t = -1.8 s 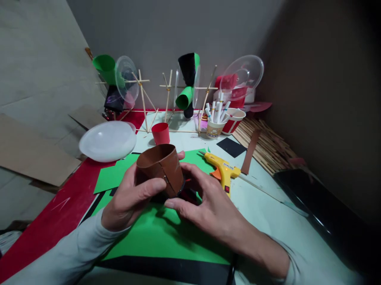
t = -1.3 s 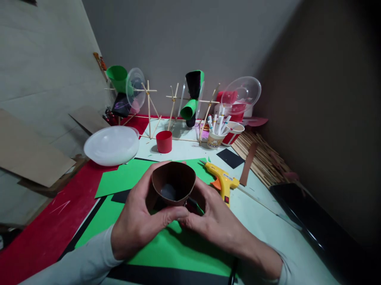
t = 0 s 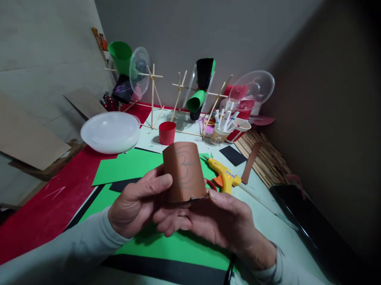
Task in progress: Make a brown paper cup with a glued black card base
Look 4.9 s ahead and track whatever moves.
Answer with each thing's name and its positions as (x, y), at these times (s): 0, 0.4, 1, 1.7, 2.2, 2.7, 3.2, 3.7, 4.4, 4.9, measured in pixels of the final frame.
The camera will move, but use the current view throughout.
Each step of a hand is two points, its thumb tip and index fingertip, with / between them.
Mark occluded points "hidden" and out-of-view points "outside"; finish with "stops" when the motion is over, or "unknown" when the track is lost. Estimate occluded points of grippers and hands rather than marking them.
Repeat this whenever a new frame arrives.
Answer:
brown paper cup with black base: (184, 172) (176, 163) (177, 167) (176, 171) (185, 177) (182, 181) (183, 179) (182, 168) (185, 208) (183, 209)
left hand: (177, 171)/(189, 167) (178, 164)/(188, 173) (180, 165)/(184, 164) (181, 168)/(182, 165) (181, 167)/(180, 168) unknown
right hand: (208, 190)/(165, 200) (195, 179)/(179, 201) (196, 185)/(196, 188) (196, 188)/(199, 195) (205, 177)/(209, 183) (206, 178)/(204, 186) (208, 183)/(208, 190) (215, 173)/(214, 176) (211, 180)/(209, 186) (212, 175)/(213, 182)

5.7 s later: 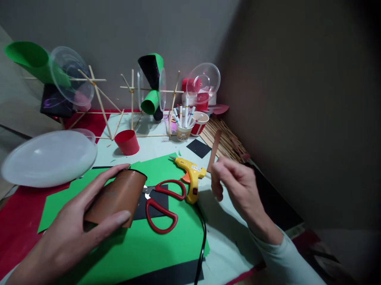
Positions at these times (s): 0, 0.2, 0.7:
brown paper cup with black base: (119, 198) (116, 192) (99, 197)
left hand: (129, 201)/(122, 166) (128, 198)/(117, 160) (117, 201)/(98, 158)
right hand: (210, 164)/(218, 184) (188, 182)/(199, 179) (193, 186)/(198, 180)

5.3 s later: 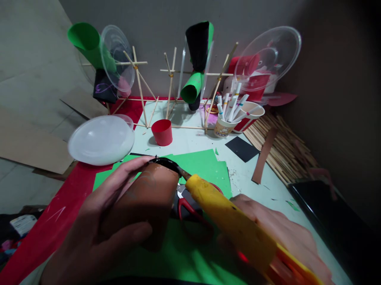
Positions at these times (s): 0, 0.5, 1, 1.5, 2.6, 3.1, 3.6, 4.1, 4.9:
brown paper cup with black base: (146, 202) (145, 198) (143, 194) (142, 190) (162, 228) (165, 221) (165, 232) (158, 241) (158, 240)
yellow hot glue gun: hidden hidden (266, 163) (238, 165) (235, 172) stops

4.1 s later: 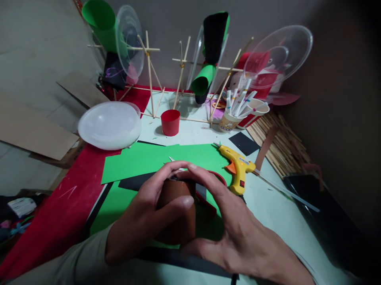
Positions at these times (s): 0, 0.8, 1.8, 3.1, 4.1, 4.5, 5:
brown paper cup with black base: (177, 211) (177, 210) (181, 206) (180, 201) (177, 211) stops
left hand: (196, 194)/(192, 165) (195, 190)/(190, 162) (194, 199)/(187, 161) (201, 197)/(186, 162) (194, 192)/(188, 166) (191, 190)/(191, 168) (192, 185)/(190, 168)
right hand: (180, 250)/(186, 166) (183, 249)/(187, 169) (186, 271)/(207, 161) (198, 224)/(206, 164) (200, 220)/(195, 187) (198, 213)/(198, 172) (201, 211)/(205, 168)

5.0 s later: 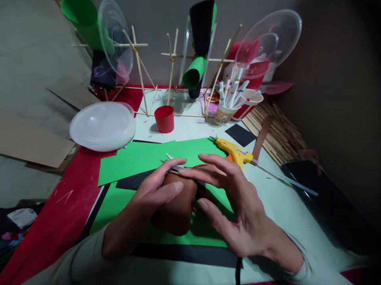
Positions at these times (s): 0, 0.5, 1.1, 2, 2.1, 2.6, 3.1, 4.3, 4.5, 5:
left hand: (188, 178)/(186, 162) (190, 176)/(187, 164) (199, 181)/(192, 170) (188, 173)/(186, 173) (186, 172)/(188, 170) (198, 193)/(194, 165) (206, 208)/(193, 174) (195, 202)/(196, 174) (186, 192)/(193, 174) (193, 184)/(195, 169)
right hand: (199, 203)/(199, 158) (199, 192)/(203, 159) (203, 186)/(201, 178) (222, 195)/(217, 200) (237, 175)/(247, 169) (233, 175)/(233, 184) (229, 178)/(225, 186) (202, 218)/(187, 201) (202, 222)/(179, 207) (224, 197)/(223, 157)

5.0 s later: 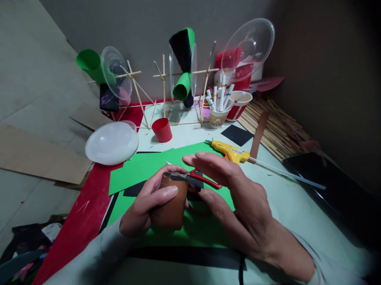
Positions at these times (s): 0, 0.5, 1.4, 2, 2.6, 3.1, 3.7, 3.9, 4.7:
brown paper cup with black base: (170, 203) (166, 204) (171, 198) (165, 189) (178, 182) (185, 194) (181, 187) (183, 183) (182, 128)
left hand: (180, 185)/(185, 173) (182, 191)/(185, 173) (179, 187)/(179, 169) (151, 168)/(162, 156) (160, 162)/(176, 157) (181, 205)/(191, 171) (184, 200)/(187, 167) (190, 204)/(185, 160) (166, 174)/(167, 156)
right hand: (202, 194)/(192, 158) (179, 211)/(166, 187) (225, 166)/(247, 135) (213, 182)/(197, 181) (183, 199)/(181, 200) (190, 208)/(189, 216) (188, 203)/(187, 198) (187, 198)/(187, 198) (181, 136)/(181, 129)

